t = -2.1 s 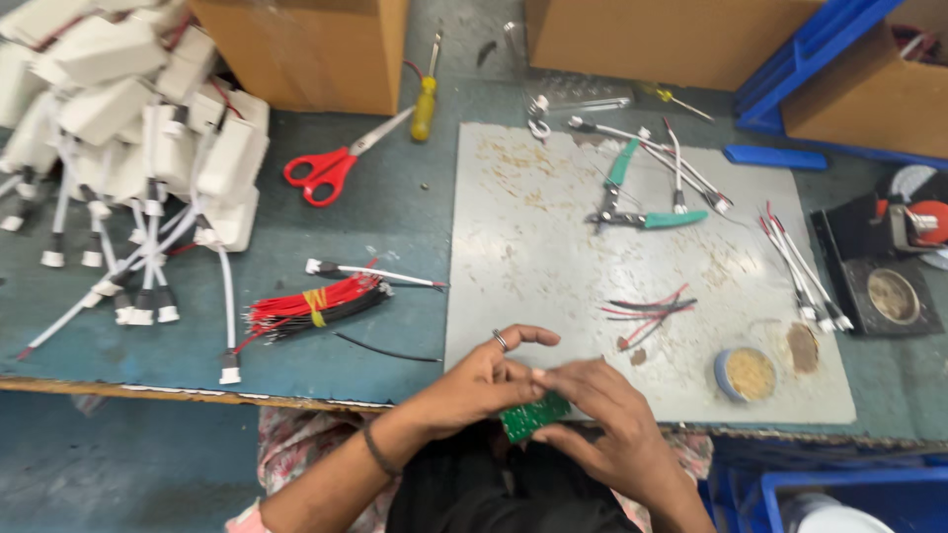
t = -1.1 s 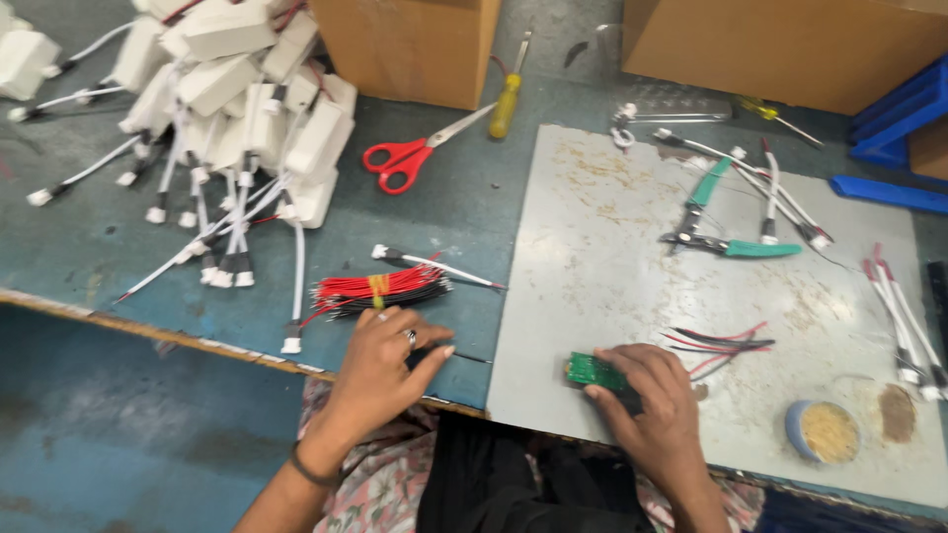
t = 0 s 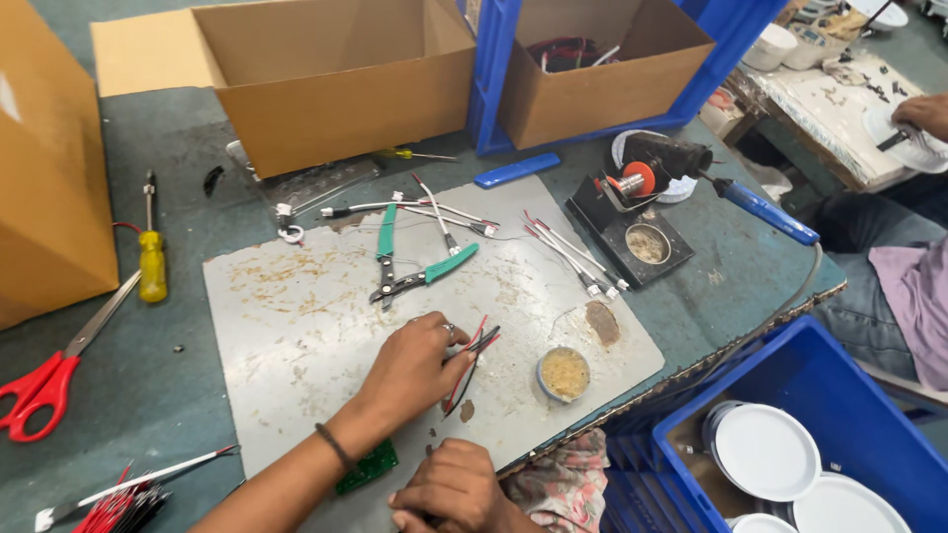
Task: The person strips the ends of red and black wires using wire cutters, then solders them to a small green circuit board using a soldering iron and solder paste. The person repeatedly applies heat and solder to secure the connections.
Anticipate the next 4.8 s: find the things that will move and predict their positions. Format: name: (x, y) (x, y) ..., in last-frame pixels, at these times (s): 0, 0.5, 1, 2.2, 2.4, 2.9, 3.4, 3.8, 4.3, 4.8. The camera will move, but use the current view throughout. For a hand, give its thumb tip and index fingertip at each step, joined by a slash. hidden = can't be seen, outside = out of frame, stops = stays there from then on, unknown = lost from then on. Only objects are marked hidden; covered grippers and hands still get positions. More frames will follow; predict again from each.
pair of red and black wires: hidden hidden hidden hidden hidden (440, 334) (453, 337) (392, 271) (407, 308) (463, 338)
small loose bunch of red and black wires: (472, 355) (476, 346) (474, 344) (471, 353) (469, 371) (460, 376) stops
left hand: (470, 356)/(465, 342) (480, 359)/(470, 343) (475, 357)/(467, 349) (461, 347)/(451, 337) (470, 374)/(453, 358) (441, 346)/(443, 336) (462, 342)/(455, 339) (404, 279)/(406, 295) (427, 317)/(419, 314) (473, 343)/(468, 337)
right hand: (393, 506)/(399, 496) (404, 506)/(404, 503) (407, 506)/(403, 504) (413, 515)/(411, 511) (416, 518)/(412, 513) (410, 519)/(420, 507) (411, 516)/(417, 507) (413, 520)/(418, 508) (408, 520)/(414, 508) (410, 523)/(405, 517)

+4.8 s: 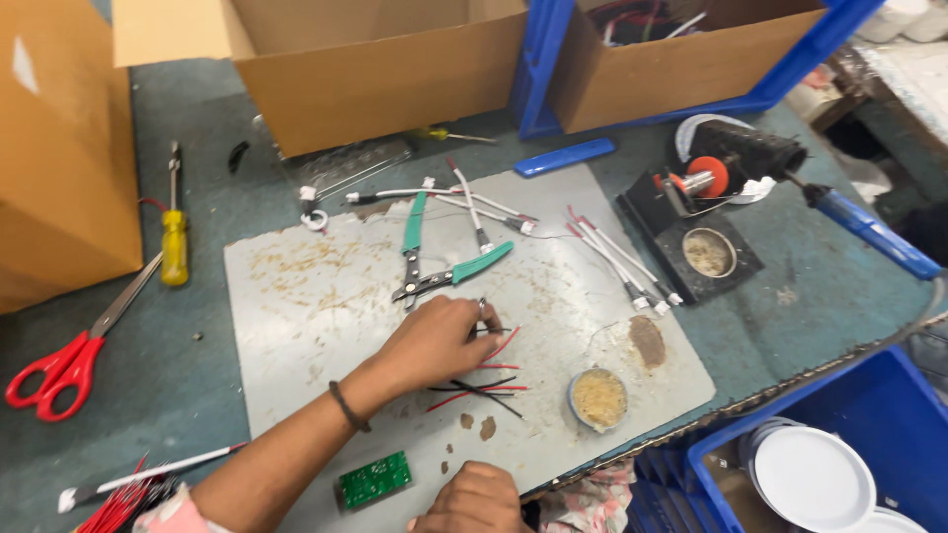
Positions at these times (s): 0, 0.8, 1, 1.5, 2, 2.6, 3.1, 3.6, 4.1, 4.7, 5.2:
green-handled wire cutters: (432, 264) (432, 264) (432, 264) (432, 264) (432, 264) (432, 264) (432, 264) (432, 264) (432, 264) (424, 237) (399, 194)
pair of red and black wires: (486, 335) (418, 310) (394, 302) (325, 425) (472, 339) (494, 300) (422, 342) (327, 380) (234, 446) outside outside
left hand: (496, 341)/(491, 333) (488, 325)/(482, 318) (417, 311)/(414, 307) (350, 434)/(357, 425) (474, 353)/(471, 344) (512, 307)/(502, 311) (453, 329)/(447, 346) (322, 347)/(330, 354) (228, 428)/(235, 431) outside outside
right hand: (419, 525)/(414, 518) (416, 516)/(421, 508) (422, 517)/(425, 510) (409, 499)/(412, 495) (415, 484)/(427, 476) (447, 481)/(457, 478) (417, 475)/(425, 473) (419, 492)/(420, 491) (453, 452)/(449, 436) (467, 252)/(461, 238) (457, 242)/(450, 224)

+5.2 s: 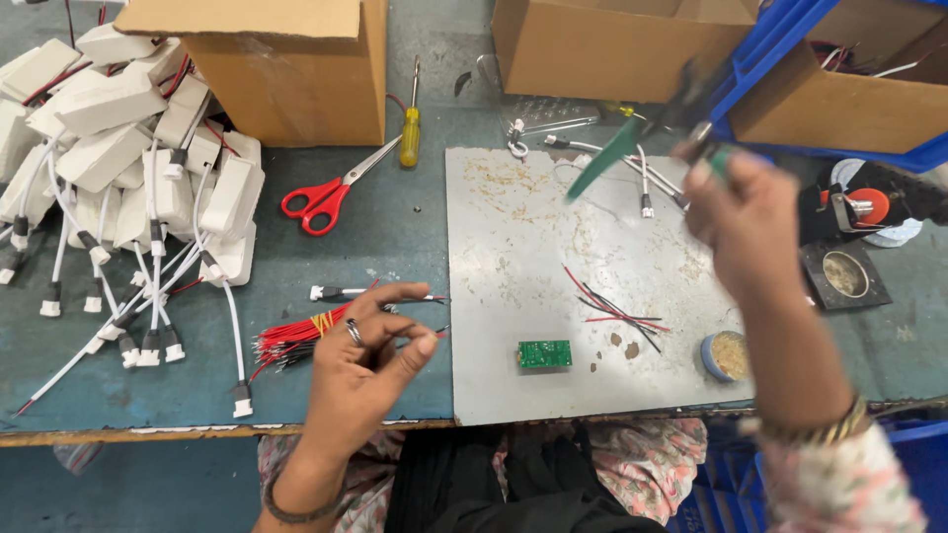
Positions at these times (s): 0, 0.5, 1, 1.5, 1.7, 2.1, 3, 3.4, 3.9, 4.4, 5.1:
green-handled wire cutters: (667, 130) (556, 307) (584, 361) (505, 380) (501, 382) (506, 384) (504, 386) (502, 386) (523, 367) (525, 166) (544, 180)
pair of red and black wires: (407, 342) (482, 391) (458, 338) (445, 344) (447, 347) (452, 352) (452, 354) (452, 354) (436, 363) (426, 344) (520, 360)
left hand: (429, 345)/(425, 340) (513, 388)/(512, 389) (488, 344)/(482, 350) (470, 341)/(465, 353) (473, 344)/(471, 356) (472, 346)/(475, 355) (473, 349)/(474, 356) (473, 348)/(474, 355) (464, 343)/(465, 357) (429, 341)/(446, 343) (524, 363)/(531, 359)
right hand: (688, 181)/(679, 169) (583, 353)/(538, 301) (596, 431)/(547, 334) (532, 457)/(481, 362) (519, 456)/(486, 354) (514, 451)/(489, 355) (513, 451)/(491, 358) (511, 452)/(488, 359) (539, 437)/(505, 349) (511, 199)/(529, 142) (543, 371)/(524, 346)

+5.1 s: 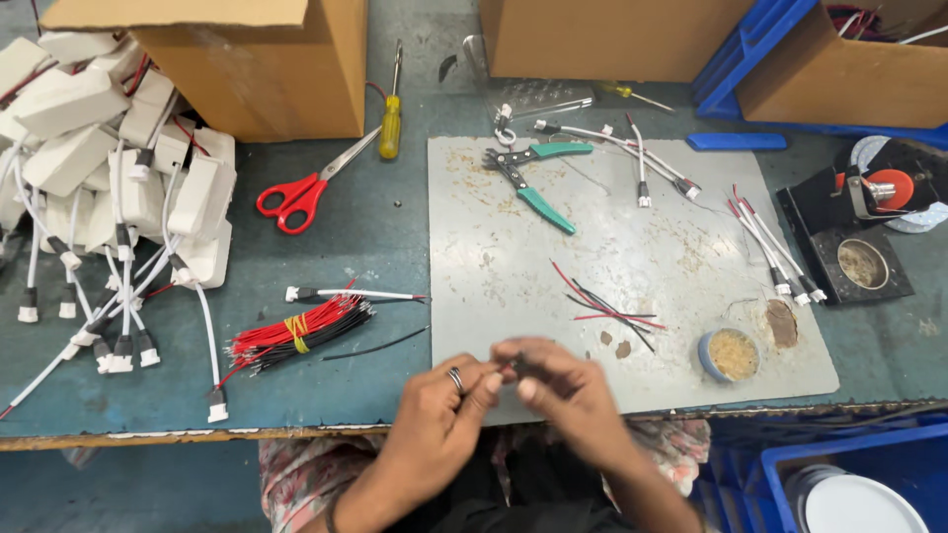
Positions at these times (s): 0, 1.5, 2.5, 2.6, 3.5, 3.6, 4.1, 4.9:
round blue tin of solder paste: (729, 355) (729, 355) (733, 361) (728, 361) (610, 391) (608, 391) (601, 397) (611, 391)
pair of red and black wires: (495, 375) (529, 446) (550, 419) (552, 417) (560, 393) (557, 392) (555, 391) (550, 385)
left hand: (496, 379)/(505, 374) (523, 468)/(529, 452) (552, 426)/(549, 414) (550, 426)/(551, 416) (571, 391)/(553, 402) (568, 391)/(549, 400) (563, 391)/(548, 397) (557, 387)/(545, 391)
right hand: (519, 385)/(502, 358) (550, 446)/(545, 442) (687, 378)/(805, 353) (688, 377)/(802, 352) (590, 422)/(701, 376) (590, 425)/(700, 377) (587, 430)/(696, 385) (595, 424)/(702, 375)

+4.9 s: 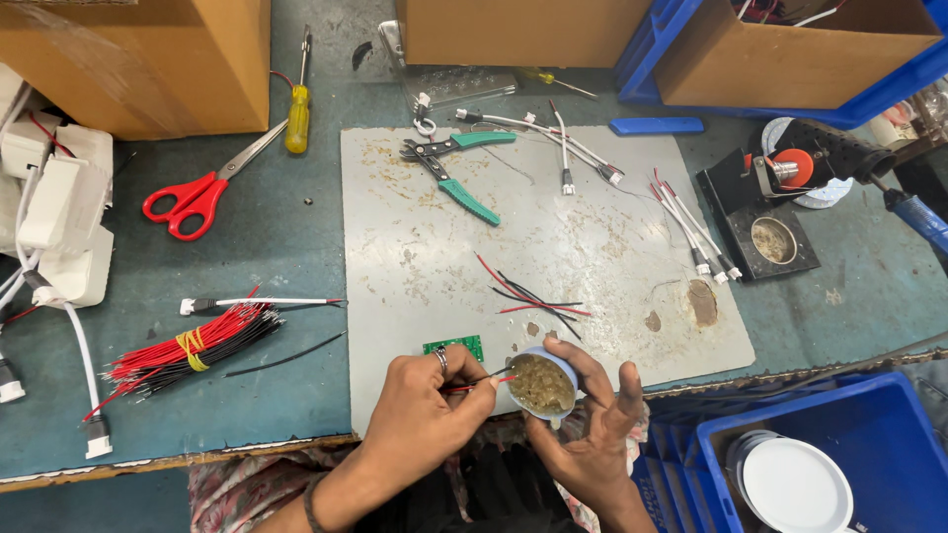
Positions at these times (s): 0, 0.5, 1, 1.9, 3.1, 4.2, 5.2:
round blue tin of solder paste: (542, 383) (534, 388) (532, 388) (529, 391) (661, 300) (648, 300) (648, 300)
blue-handled soldering iron: (918, 218) (918, 218) (918, 218) (918, 218) (918, 218) (887, 338) (808, 312)
pair of red and black wires: (480, 382) (486, 385) (482, 385) (485, 390) (377, 376) (351, 347) hidden
left hand: (487, 383)/(476, 388) (499, 387)/(480, 392) (495, 386)/(476, 391) (484, 390)/(467, 403) (379, 386)/(377, 382) (388, 339)/(382, 341) (776, 315)/(801, 325)
right hand: (531, 416)/(629, 362) (523, 419)/(620, 364) (524, 421)/(616, 364) (522, 418)/(601, 371) (645, 319)/(746, 261) (904, 331)/(873, 329) (811, 323)/(790, 323)

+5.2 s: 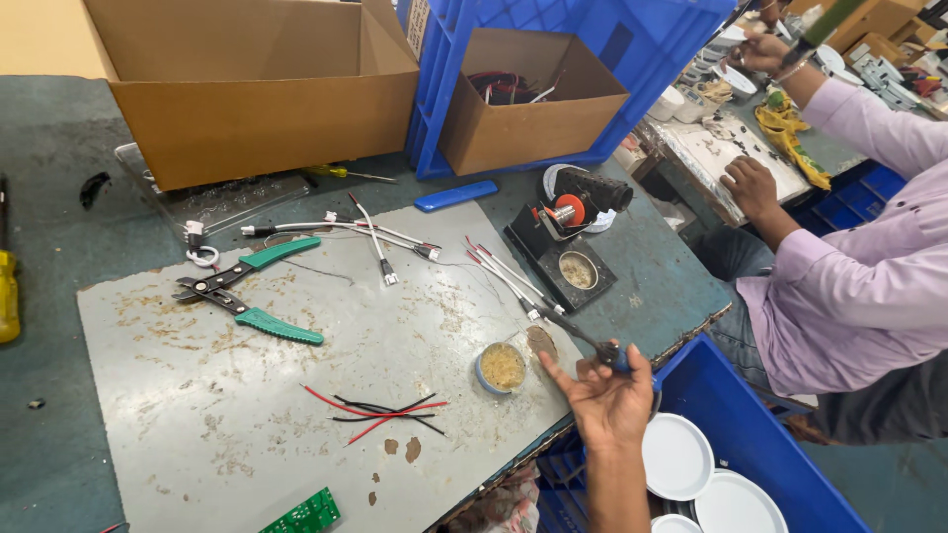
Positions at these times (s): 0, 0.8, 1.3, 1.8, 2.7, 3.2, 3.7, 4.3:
blue-handled soldering iron: (619, 357) (642, 362) (649, 364) (643, 391) (354, 506) outside outside outside
left hand: (602, 353)/(622, 355) (625, 342)/(648, 348) (409, 484)/(409, 490) outside outside outside stops
right hand: (628, 350)/(614, 356) (632, 340)/(621, 343) (643, 344)/(632, 348) (660, 366)/(645, 376) (410, 444)/(417, 447) (355, 490)/(370, 475) (331, 508)/(352, 489) (321, 514)/(338, 499)

